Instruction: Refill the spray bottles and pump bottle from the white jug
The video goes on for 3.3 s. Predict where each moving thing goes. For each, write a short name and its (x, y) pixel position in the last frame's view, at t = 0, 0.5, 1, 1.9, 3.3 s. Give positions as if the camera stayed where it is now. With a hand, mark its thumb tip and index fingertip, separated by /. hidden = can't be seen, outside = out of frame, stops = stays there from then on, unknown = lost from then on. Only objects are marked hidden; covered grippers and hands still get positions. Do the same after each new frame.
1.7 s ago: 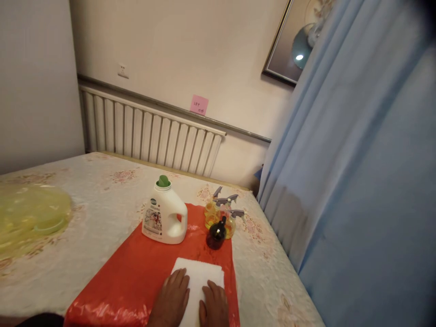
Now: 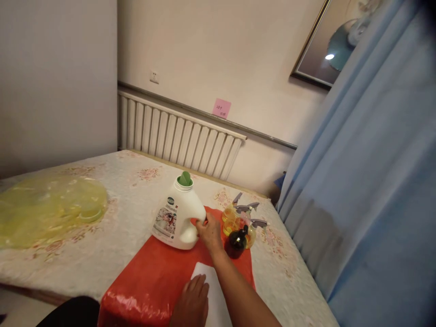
white detergent jug with green spout: (178, 216) (173, 232) stops
right hand: (201, 222)/(199, 223) (196, 235)/(195, 235) (214, 272)/(210, 260) (235, 302)/(241, 266) (231, 294)/(231, 264)

